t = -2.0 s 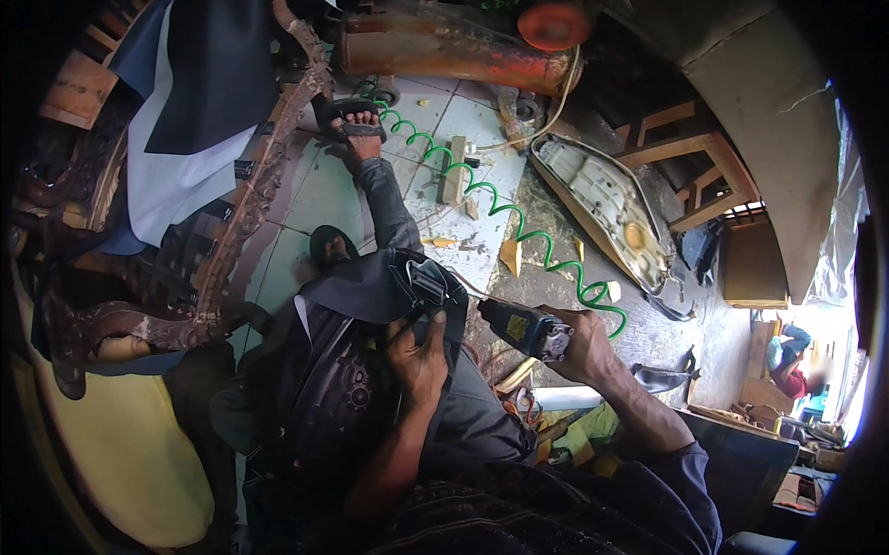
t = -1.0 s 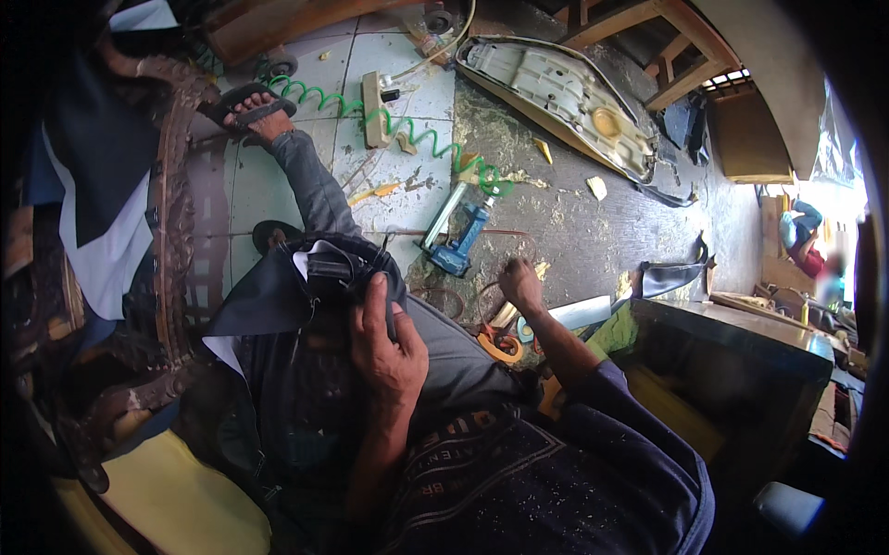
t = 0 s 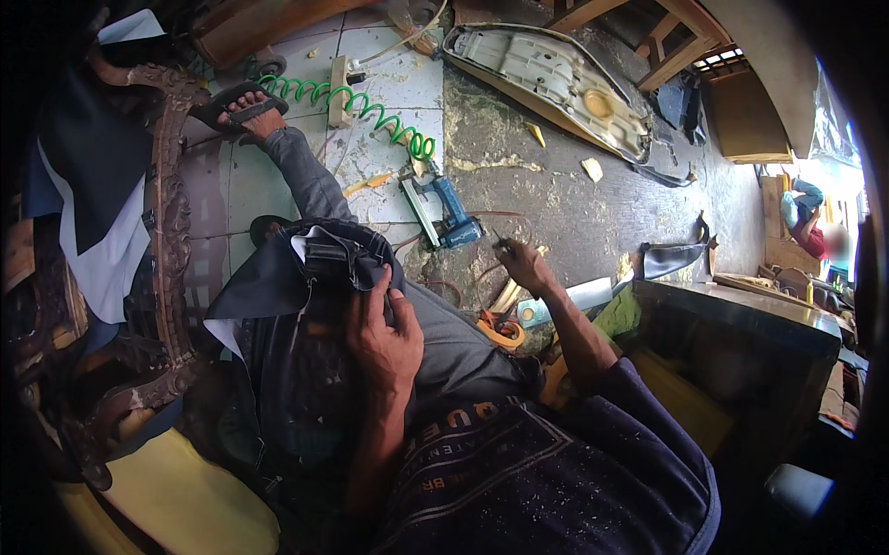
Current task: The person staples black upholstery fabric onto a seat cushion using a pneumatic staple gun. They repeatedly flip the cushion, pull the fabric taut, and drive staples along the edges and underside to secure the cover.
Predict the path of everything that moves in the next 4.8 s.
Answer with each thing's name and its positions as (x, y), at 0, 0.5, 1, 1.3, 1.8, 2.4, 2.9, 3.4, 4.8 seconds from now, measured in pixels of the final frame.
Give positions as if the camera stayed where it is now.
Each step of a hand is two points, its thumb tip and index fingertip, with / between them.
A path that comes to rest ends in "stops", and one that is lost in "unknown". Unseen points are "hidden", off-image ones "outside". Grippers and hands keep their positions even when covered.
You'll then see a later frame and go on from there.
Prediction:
motorcycle seat with black cover: (306, 347) (318, 355) (297, 319) (308, 328) (280, 371) (239, 232) (359, 350) (355, 329) (329, 341)
black-handled scissors: hidden hidden hidden hidden hidden (595, 298) (594, 269) (592, 236) (592, 236)
small red-handled snips: hidden hidden hidden hidden hidden hidden hidden (485, 236) (441, 229)
left hand: (392, 293)/(387, 271) (418, 297)/(415, 276) (402, 284)/(402, 284) (434, 288)/(436, 263) (365, 392)/(362, 362) (274, 244)/(275, 215) (509, 328)/(520, 288) (469, 273)/(446, 269) (445, 289)/(425, 303)
right hand: (499, 256)/(500, 250) (503, 324)/(504, 321) (522, 326)/(531, 326) (516, 318)/(524, 321) (508, 305)/(502, 310) (599, 281)/(605, 286) (558, 213)/(551, 215) (512, 236)/(507, 225) (433, 241)/(454, 238)

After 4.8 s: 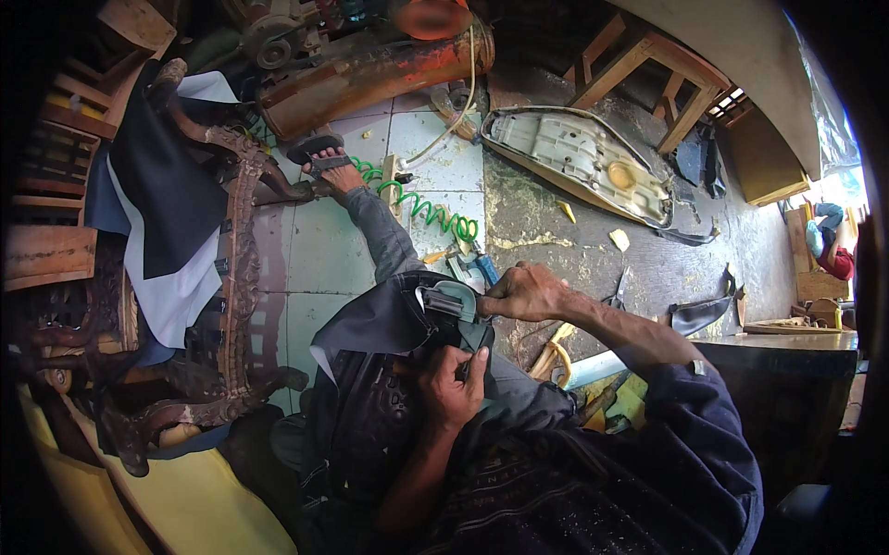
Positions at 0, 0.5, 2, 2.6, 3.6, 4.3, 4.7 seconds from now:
motorcycle seat with black cover: (382, 388) (381, 394) (464, 438) (444, 340) (444, 349) (432, 368) (431, 396)
small red-handled snips: (482, 301) (524, 265) (607, 345) stops
left hand: (483, 351)/(466, 362) (475, 362)/(460, 357) (499, 442)/(495, 410) (428, 189)/(441, 209) (412, 222)/(419, 232) (444, 254)/(452, 254) (442, 286)/(439, 285)
right hand: (474, 311)/(493, 309) (524, 278)/(538, 274) (493, 255)/(431, 285) (505, 192)/(492, 216) (497, 216)/(482, 241) (433, 275)/(459, 244) (365, 359)/(376, 297)

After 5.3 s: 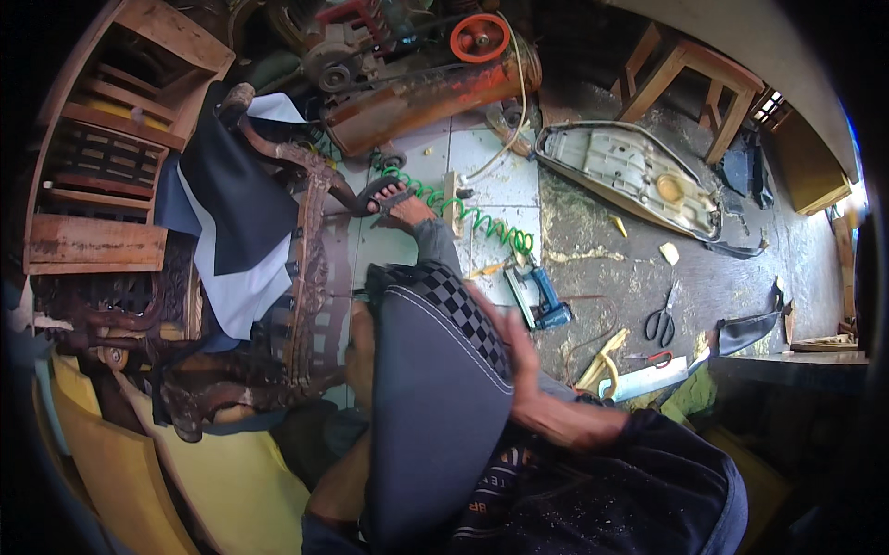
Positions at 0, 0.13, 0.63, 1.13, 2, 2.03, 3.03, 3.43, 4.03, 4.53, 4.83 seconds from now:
motorcycle seat with black cover: (433, 402) (433, 401) (446, 404) (451, 406) (454, 407) (453, 408) (441, 409) (441, 413) (442, 410) stops
blue pneumatic staple gun: (538, 296) (538, 296) (535, 297) (609, 288) (552, 337) (554, 335) (588, 325) (567, 327) (578, 309) (573, 322) (560, 315)
left hand: (428, 334)/(434, 339) (454, 320)/(457, 324) (508, 348)/(504, 347) (508, 341)/(505, 338) (520, 347)/(507, 341) (521, 346)/(507, 340) (508, 327)/(496, 325) (512, 326)/(497, 323) (507, 341)/(498, 331) (508, 336)/(500, 325) (512, 333)/(504, 320)
right hand: (500, 318)/(455, 310) (468, 326)/(453, 306) (546, 306)/(532, 304) (621, 308)/(615, 293) (569, 329)/(545, 316) (571, 328)/(547, 314) (591, 346)/(582, 322) (579, 337)/(571, 314) (574, 341)/(583, 324) stops

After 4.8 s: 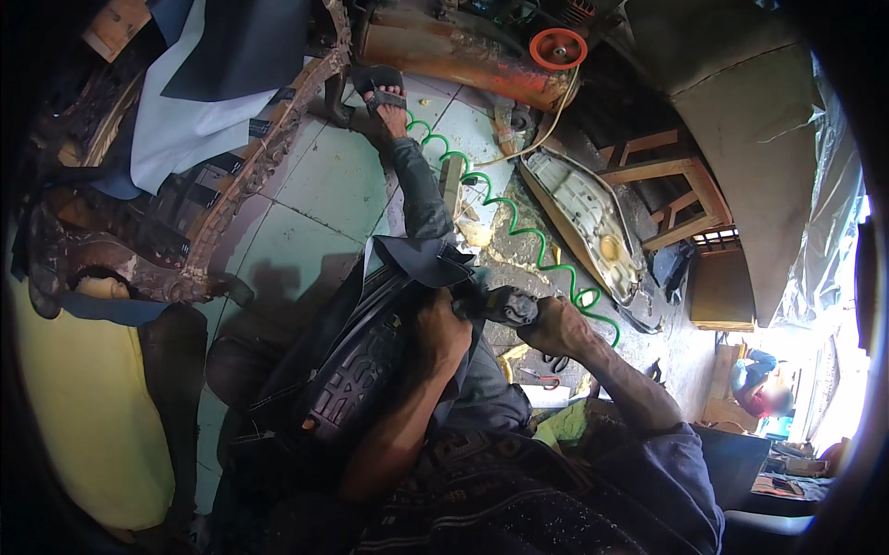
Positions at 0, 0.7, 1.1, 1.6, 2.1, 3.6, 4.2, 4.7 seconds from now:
motorcycle seat with black cover: (358, 364) (363, 364) (363, 365) (363, 362) (367, 350) (382, 294) (380, 294) (381, 287)
blue pneumatic staple gun: (503, 305) (516, 311) (504, 322) (550, 280) (465, 307) (494, 371) (503, 356) (501, 344)
left hand: (456, 305)/(453, 288) (467, 303)/(459, 285) (467, 306)/(457, 277) (461, 313)/(442, 292) (441, 386)/(424, 388) (464, 306)/(442, 308) (460, 310)/(439, 312) (456, 312)/(433, 312)
right hand: (523, 330)/(531, 319) (525, 337)/(532, 327) (521, 346)/(531, 337) (541, 308)/(542, 300) (473, 326)/(472, 300) (505, 393)/(504, 361) (507, 383)/(518, 368) (510, 369)/(514, 352)

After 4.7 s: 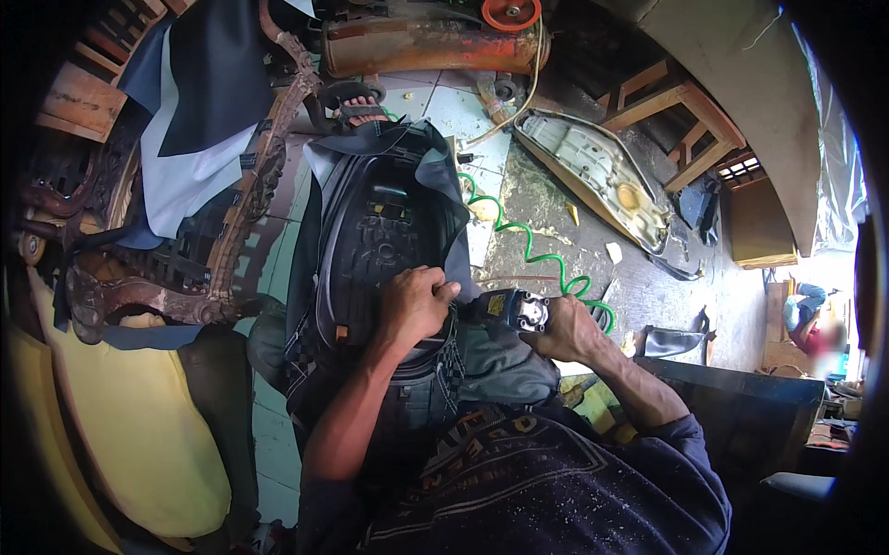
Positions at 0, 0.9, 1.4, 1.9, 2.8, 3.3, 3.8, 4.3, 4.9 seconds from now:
motorcycle seat with black cover: (382, 275) (373, 274) (370, 272) (370, 273) (370, 268) (367, 267) (357, 270) (355, 209) (378, 269)
blue pneumatic staple gun: (511, 311) (480, 295) (485, 286) (490, 264) (489, 236) (467, 245) (520, 233) (460, 276) hidden
left hand: (458, 286)/(437, 290) (442, 288)/(431, 293) (440, 290)/(433, 294) (442, 291)/(434, 292) (440, 291)/(430, 293) (443, 294)/(432, 296) (447, 313)/(413, 291) (256, 309)/(264, 277) (118, 408)/(122, 330)
right hand: (523, 334)/(526, 317) (507, 305)/(506, 290) (510, 292)/(506, 275) (509, 274)/(509, 259) (510, 254)/(516, 238) (496, 251)/(492, 237) (513, 259)/(522, 230) (457, 277)/(458, 268) (577, 221)/(552, 238)

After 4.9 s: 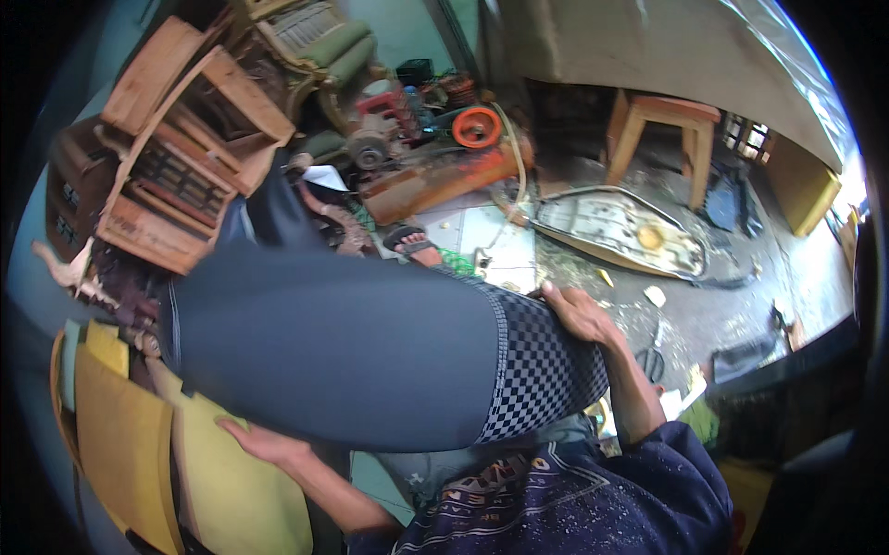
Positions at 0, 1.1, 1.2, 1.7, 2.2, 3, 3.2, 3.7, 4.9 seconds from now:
motorcycle seat with black cover: (389, 350) (463, 407) (466, 402) (459, 409) (463, 392) (456, 382) (431, 409) (433, 429) (427, 436)
left hand: (230, 421)/(241, 389) (339, 496)/(359, 470) (339, 493)/(359, 468) (353, 493)/(366, 467) (310, 506)/(306, 491) (441, 376)/(420, 353) (502, 363)/(498, 331) (508, 398)/(513, 384) (500, 414)/(501, 405)
right hand: (540, 285)/(547, 306) (629, 294)/(612, 314) (642, 283)/(615, 302) (627, 280)/(632, 298) (645, 254)/(626, 242) (580, 251)/(591, 269) (575, 300)/(595, 321) (547, 347)/(553, 355) (561, 401)/(551, 384)

